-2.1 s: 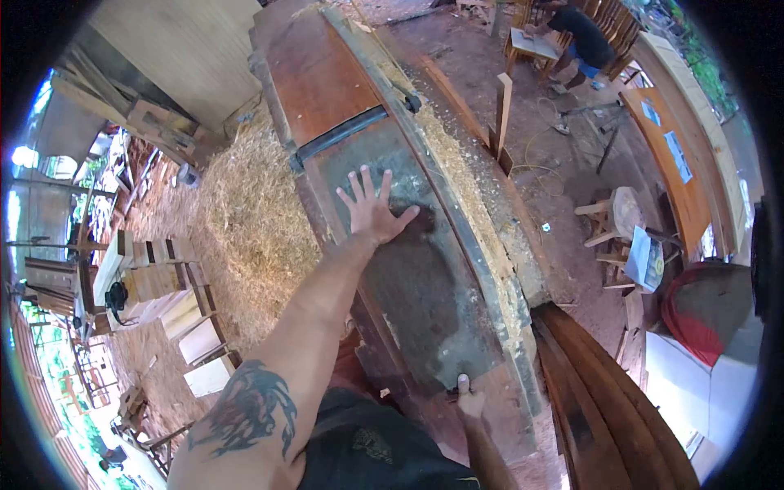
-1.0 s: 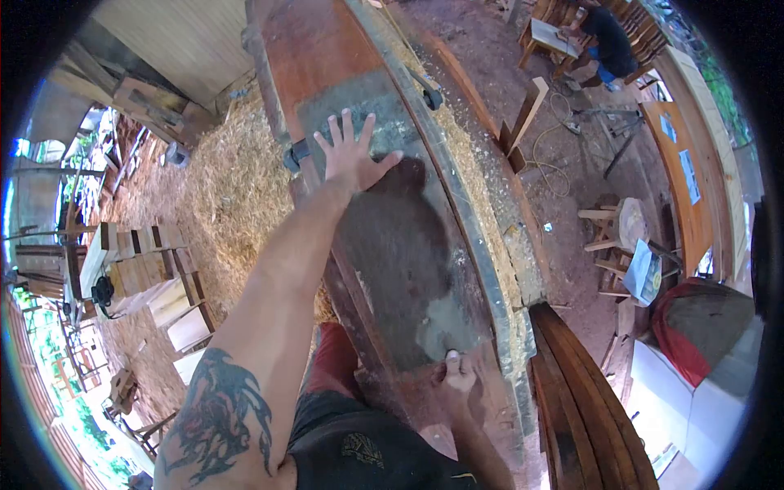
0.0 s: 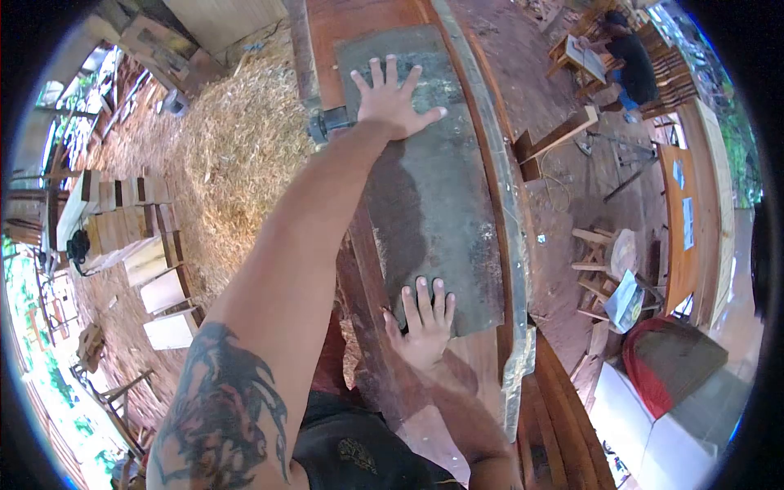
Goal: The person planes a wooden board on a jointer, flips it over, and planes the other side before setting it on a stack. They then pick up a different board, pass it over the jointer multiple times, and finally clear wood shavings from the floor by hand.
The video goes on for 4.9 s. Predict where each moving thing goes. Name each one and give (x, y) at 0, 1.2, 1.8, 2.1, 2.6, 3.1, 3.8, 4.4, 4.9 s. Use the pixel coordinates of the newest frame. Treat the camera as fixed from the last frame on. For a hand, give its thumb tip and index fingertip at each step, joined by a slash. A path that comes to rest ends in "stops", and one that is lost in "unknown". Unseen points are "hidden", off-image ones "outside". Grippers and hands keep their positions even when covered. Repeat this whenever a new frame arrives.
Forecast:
thick gray weathered wooden board: (423, 178) (364, 76) (351, 50) (345, 39) (343, 25) (335, 16) (326, 8) (343, 21) (349, 19)
left hand: (442, 114)/(416, 65) (327, 234)/(328, 228) (327, 234)/(325, 227) (328, 234)/(326, 227) (326, 234)/(325, 228) (325, 235)/(323, 228) (356, 248)/(362, 246) (414, 219)/(415, 216) (298, 158)/(298, 156)
right hand: (392, 315)/(408, 288) (357, 166)/(370, 141) unknown

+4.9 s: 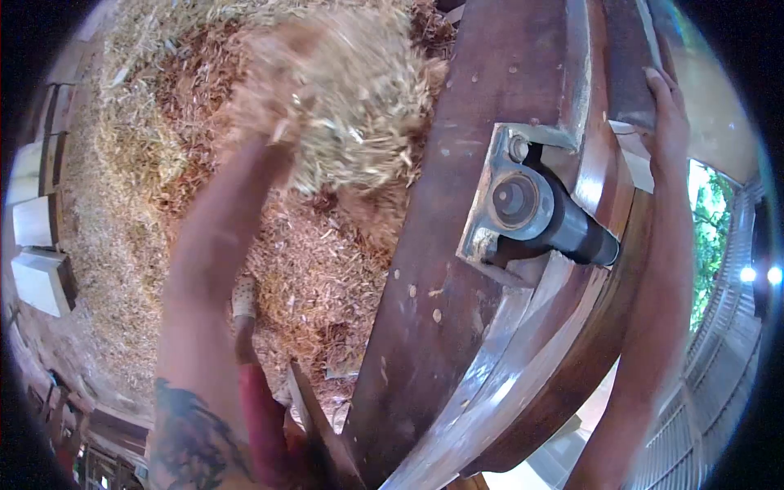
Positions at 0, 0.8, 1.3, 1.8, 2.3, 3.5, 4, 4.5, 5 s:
thick gray weathered wooden board: (635, 64) (634, 61) (631, 54) (642, 44) (641, 63) (664, 42) (655, 32) outside hidden
left hand: (315, 122)/(310, 113) (418, 302)/(419, 291) (381, 167)/(376, 158) outside (408, 268)/(412, 250) (194, 324)/(181, 298) (256, 334)/(241, 318) (211, 422)/(210, 418) (276, 430)/(233, 396)
right hand: (638, 89)/(645, 65) (645, 80)/(651, 59) (652, 69)/(650, 67) (649, 70)/(657, 69) (649, 70)/(658, 70) (652, 75)/(652, 72) (677, 132)/(673, 134) outside/(643, 29) unknown

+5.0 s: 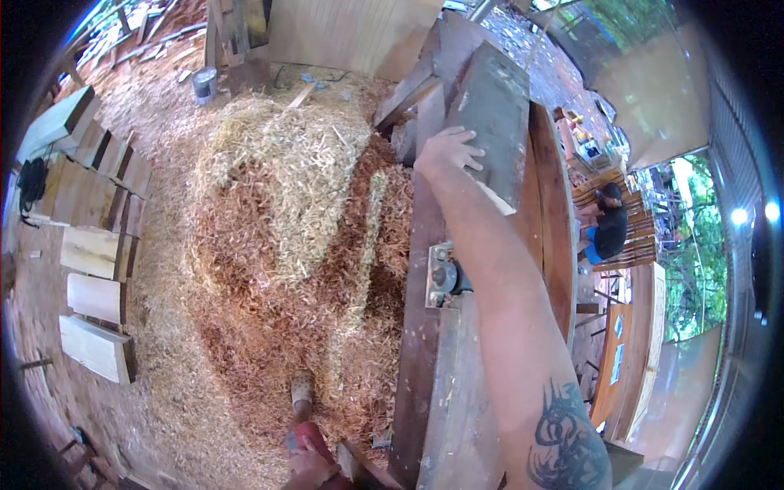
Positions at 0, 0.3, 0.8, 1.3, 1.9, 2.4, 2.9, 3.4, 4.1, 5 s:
thick gray weathered wooden board: (490, 120) (485, 113) (526, 141) (521, 173) outside outside outside outside outside (480, 488)
left hand: (336, 461)/(302, 438) (334, 461)/(301, 437) (329, 455)/(300, 435) (323, 445)/(301, 428) (305, 485)/(290, 465) outside outside outside outside (504, 485)/(515, 460)
right hand: (430, 156)/(463, 128) (437, 160)/(471, 126) (552, 191)/(555, 187) (539, 245)/(547, 231) outside outside outside outside outside outside

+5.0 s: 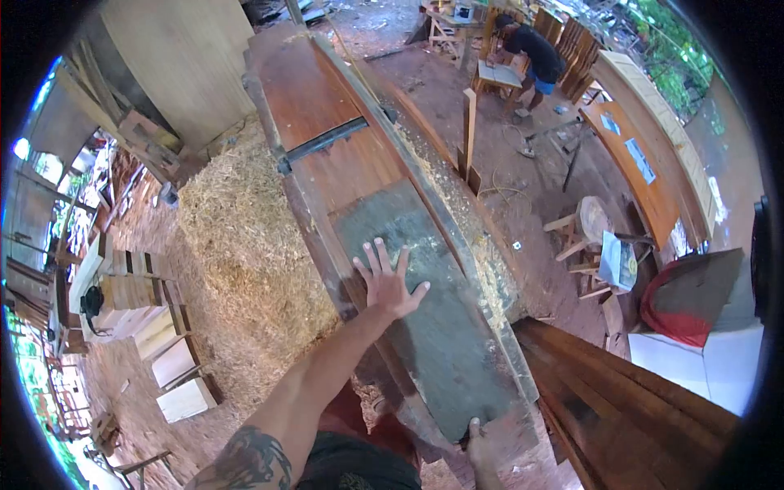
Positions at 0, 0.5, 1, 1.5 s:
thick gray weathered wooden board: (423, 306) (404, 289) (405, 278) (393, 251)
left hand: (425, 284)/(402, 245) (419, 245)/(390, 212) (412, 222)/(384, 191) (398, 195)/(371, 167)
right hand: (474, 419)/(464, 433) (465, 398)/(453, 412) (466, 393)/(464, 404) (457, 372)/(453, 386)

